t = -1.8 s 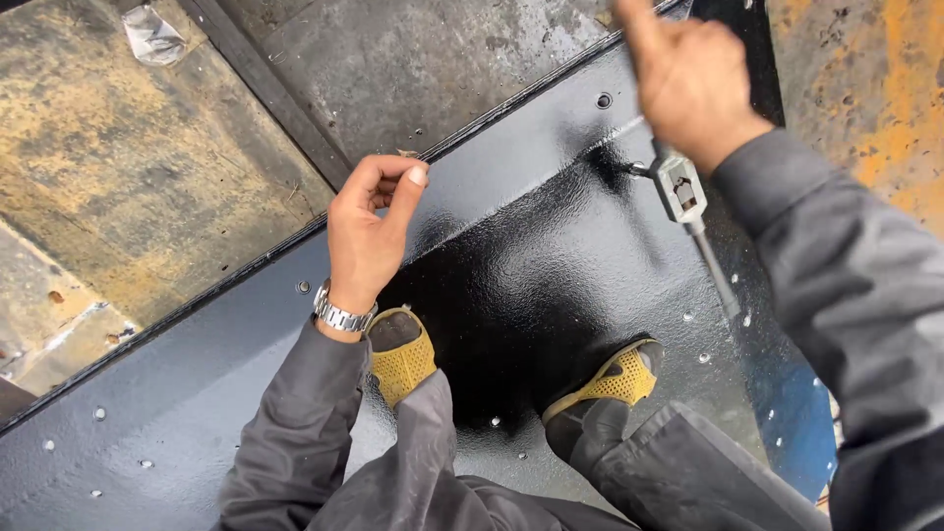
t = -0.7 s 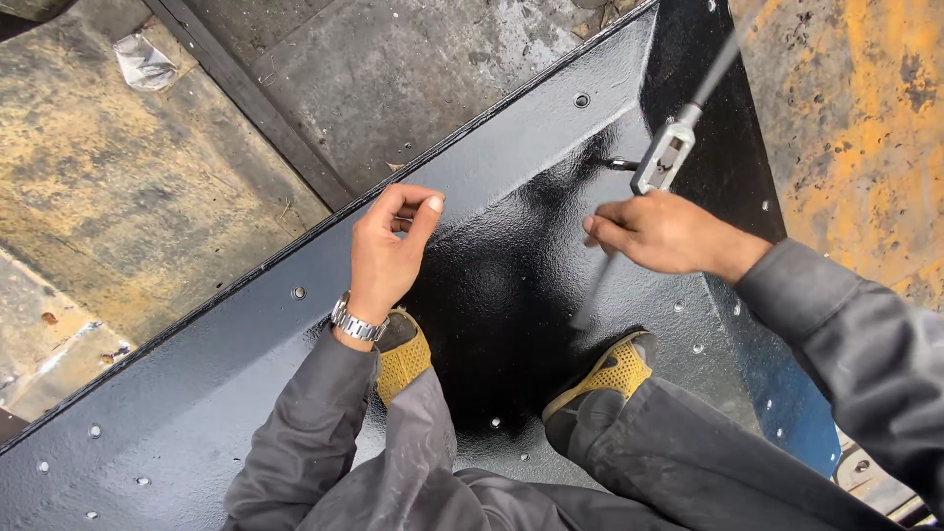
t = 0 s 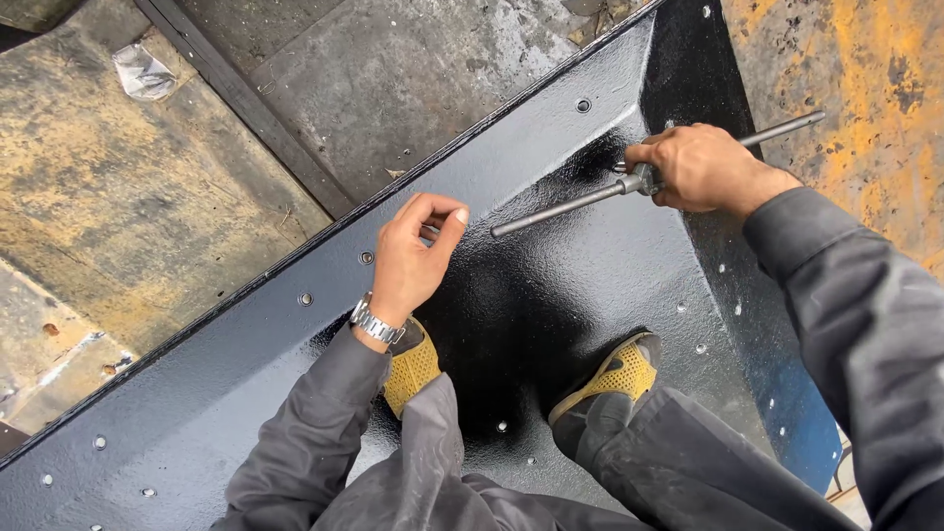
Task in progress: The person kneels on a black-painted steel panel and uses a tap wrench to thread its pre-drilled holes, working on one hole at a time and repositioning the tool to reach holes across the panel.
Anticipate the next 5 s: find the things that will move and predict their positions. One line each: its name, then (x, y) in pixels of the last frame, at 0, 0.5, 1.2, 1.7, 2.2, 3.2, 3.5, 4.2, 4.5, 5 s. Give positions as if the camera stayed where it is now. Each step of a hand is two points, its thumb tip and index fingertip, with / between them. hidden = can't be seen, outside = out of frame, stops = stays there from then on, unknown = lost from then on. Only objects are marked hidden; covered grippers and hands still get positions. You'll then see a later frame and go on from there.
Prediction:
steel tap wrench with tap: (659, 174) (673, 160) (661, 136) (645, 103) (629, 114) (631, 119) (624, 132) (618, 112) (626, 91) (615, 118)
left hand: (463, 216)/(458, 214) (596, 305)/(591, 292) (467, 168)/(449, 158) (457, 172)/(459, 169) (447, 173)/(451, 170) (660, 175)/(686, 180) (648, 177)/(675, 181) (583, 210)/(645, 198) (685, 177)/(715, 164) (617, 195)/(637, 202)
right hand: (658, 203)/(630, 163) (670, 190)/(646, 179) (670, 163)/(638, 128) (661, 128)/(611, 130) (645, 137)/(600, 121) (601, 99)/(639, 53) (670, 143)/(583, 141) (636, 143)/(627, 118) (577, 100)/(623, 113) (578, 152)/(584, 95)

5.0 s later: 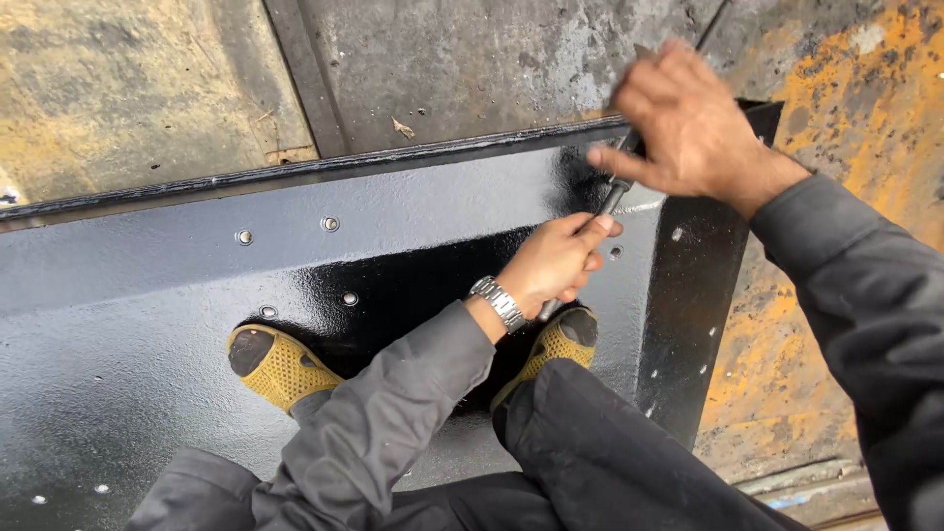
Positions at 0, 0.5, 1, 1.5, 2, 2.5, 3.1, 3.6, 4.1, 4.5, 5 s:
steel tap wrench with tap: (643, 143) (645, 130) (664, 166) (689, 135) (671, 157) (639, 161) (637, 136) (640, 161) (649, 157) (650, 144) (634, 154)
left hand: (608, 219)/(620, 236) (603, 183)/(595, 170) (645, 249)/(633, 265) (592, 120)/(579, 86) (544, 89)/(537, 82) (589, 88)/(576, 82) (589, 70)/(575, 64) (561, 88)/(554, 81) (608, 117)/(596, 105) (576, 122)/(573, 110) (633, 129)/(621, 114)
right hand: (593, 158)/(626, 106) (625, 106)/(658, 122) (676, 88)/(695, 48) (601, 354)/(636, 298) (770, 232)/(802, 257) (713, 64)/(718, 77) (603, 1)/(572, 15) (748, 175)/(771, 220) (510, 156)/(484, 149) (586, 270)/(564, 274) (572, 132)/(589, 95)

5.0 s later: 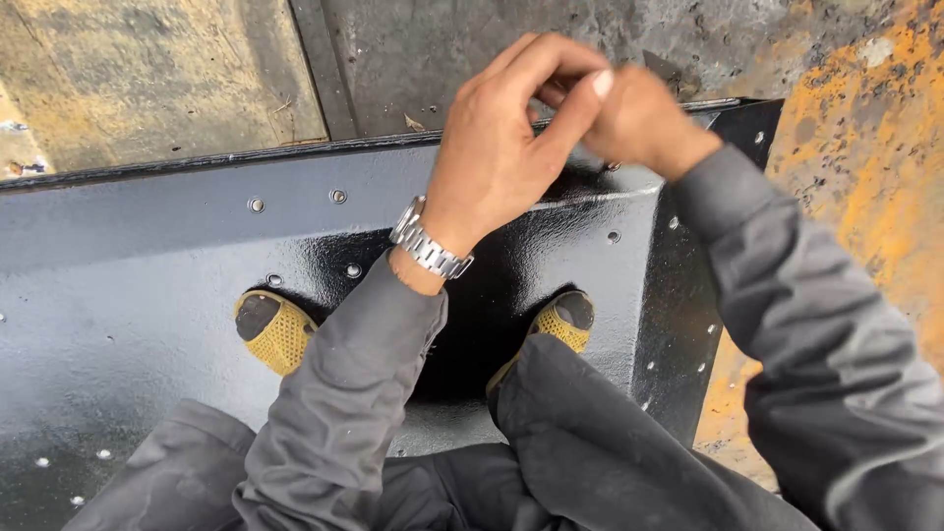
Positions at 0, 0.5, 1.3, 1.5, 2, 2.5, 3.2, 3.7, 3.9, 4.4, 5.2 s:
steel tap wrench with tap: (627, 140) (654, 133) (653, 123) (649, 159) (639, 200) (633, 194) (610, 271) (600, 309) (617, 310) (690, 297) (660, 298)
left hand: (602, 90)/(593, 78) (614, 79)/(605, 74) (594, 108)/(643, 64) (620, 152)/(667, 117) (651, 269)/(608, 221) (622, 173)/(669, 143) (547, 244)/(541, 233) (530, 280)/(521, 275) (530, 284)/(526, 269) (590, 301)/(585, 288) (604, 338)/(598, 308)
right hand: (565, 120)/(581, 84) (578, 134)/(599, 122) (623, 174)/(628, 177) (673, 233)/(655, 225) (615, 196)/(662, 179) (618, 246)/(623, 238) (599, 306)/(590, 287) (598, 342)/(589, 320) (597, 346)/(598, 326) (637, 286)/(648, 275) (611, 256)/(615, 257)

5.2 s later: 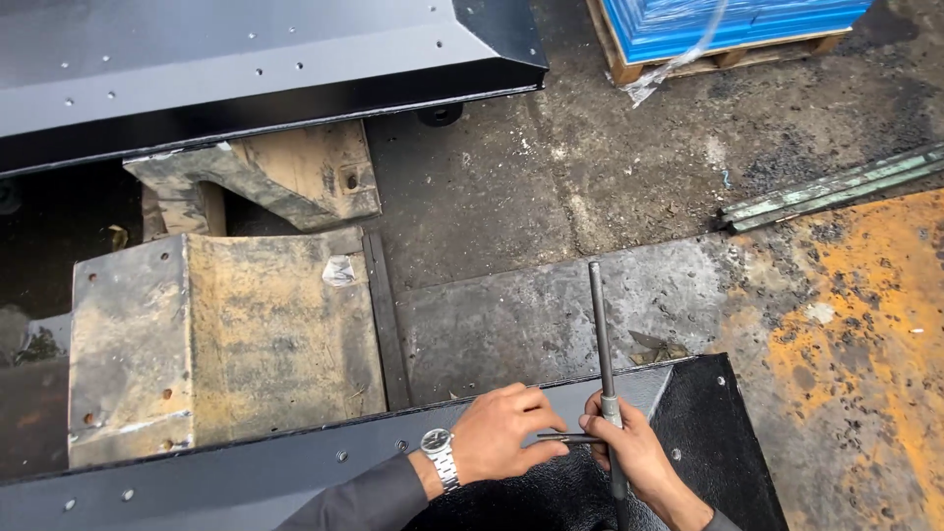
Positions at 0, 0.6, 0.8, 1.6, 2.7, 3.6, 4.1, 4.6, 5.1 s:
steel tap wrench with tap: (614, 438) (633, 436) (650, 405) (476, 323) (427, 338) (423, 341) (437, 346) (401, 332) (427, 325)
left hand: (562, 454)/(556, 434) (487, 403)/(484, 397) (392, 423)/(379, 414) (329, 447)/(329, 444) (325, 388)/(322, 381) (317, 402)/(315, 394) (270, 385)/(265, 384) (392, 394)/(409, 405) (340, 313)/(332, 294)
right hand: (584, 418)/(591, 421) (613, 400)/(611, 412) (635, 388)/(625, 366) (469, 350)/(472, 318) (434, 348)/(412, 346) (418, 355)/(423, 354) (414, 353)/(433, 350) (390, 301)/(391, 269) (457, 398)/(481, 422)

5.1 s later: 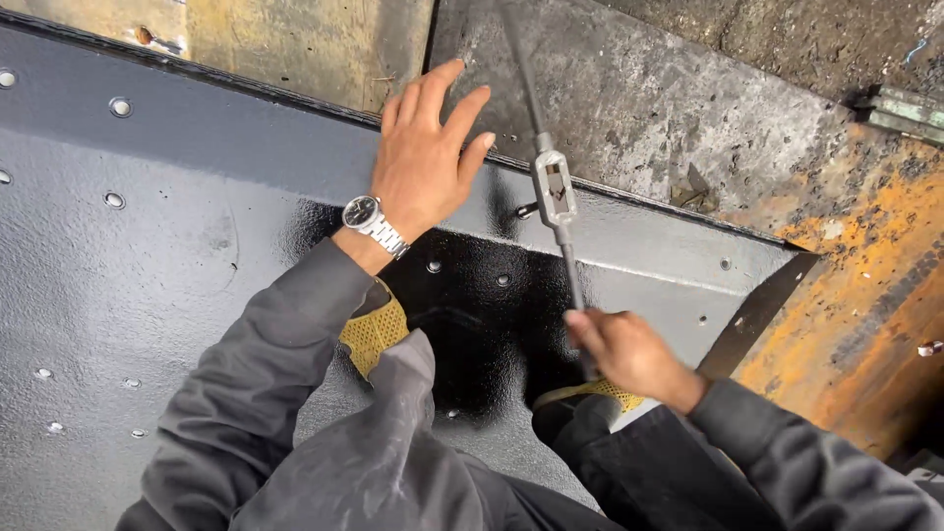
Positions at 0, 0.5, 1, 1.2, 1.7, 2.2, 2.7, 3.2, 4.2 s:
steel tap wrench with tap: (553, 189) (546, 210) (545, 210) (527, 227) (539, 229) (526, 258) (517, 254) (532, 257) (544, 266)
left hand: (483, 137)/(483, 93) (383, 144)/(372, 135) (404, 152)/(397, 145) (389, 169)/(381, 159) (442, 224)/(431, 204) (402, 175)/(392, 148) (574, 143)/(574, 111) (485, 404)/(495, 393) (444, 388)/(447, 385)
right hand: (574, 317)/(579, 344) (510, 116)/(526, 114) (438, 233)/(406, 263) (475, 25)/(469, 49) (552, 314)/(549, 348) (409, 238)/(397, 262) (713, 279)/(689, 281) (607, 203)/(614, 180) (698, 260)/(707, 233)

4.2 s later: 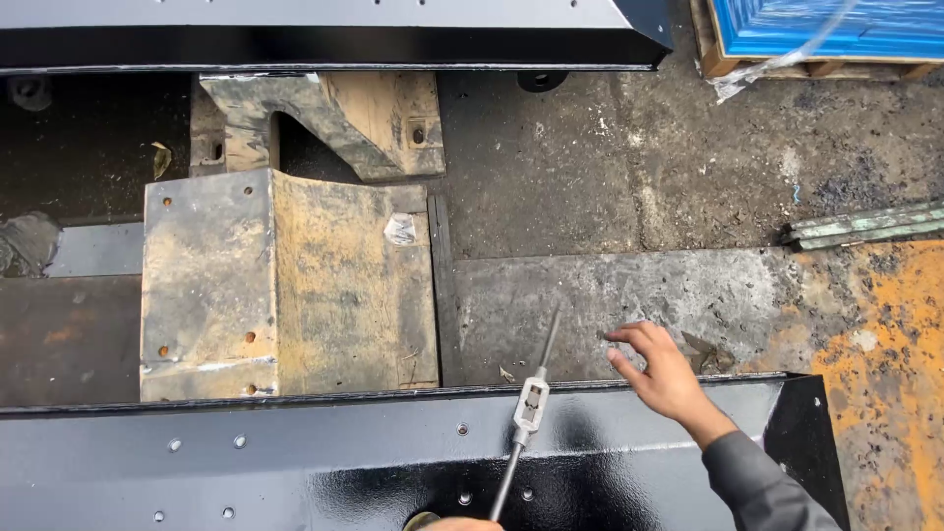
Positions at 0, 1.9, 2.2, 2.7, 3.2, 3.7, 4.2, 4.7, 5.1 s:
steel tap wrench with tap: (531, 406) hidden (563, 424) (538, 385) (532, 387) (539, 395) (540, 396) (544, 388) (543, 387)
left hand: outside (458, 424)/(452, 424) (482, 423)/(475, 422) (482, 377)/(473, 376) (519, 405)/(512, 373) (527, 392)/(518, 390) (509, 393)/(505, 381) (518, 365)/(524, 347) (541, 445)/(517, 414)

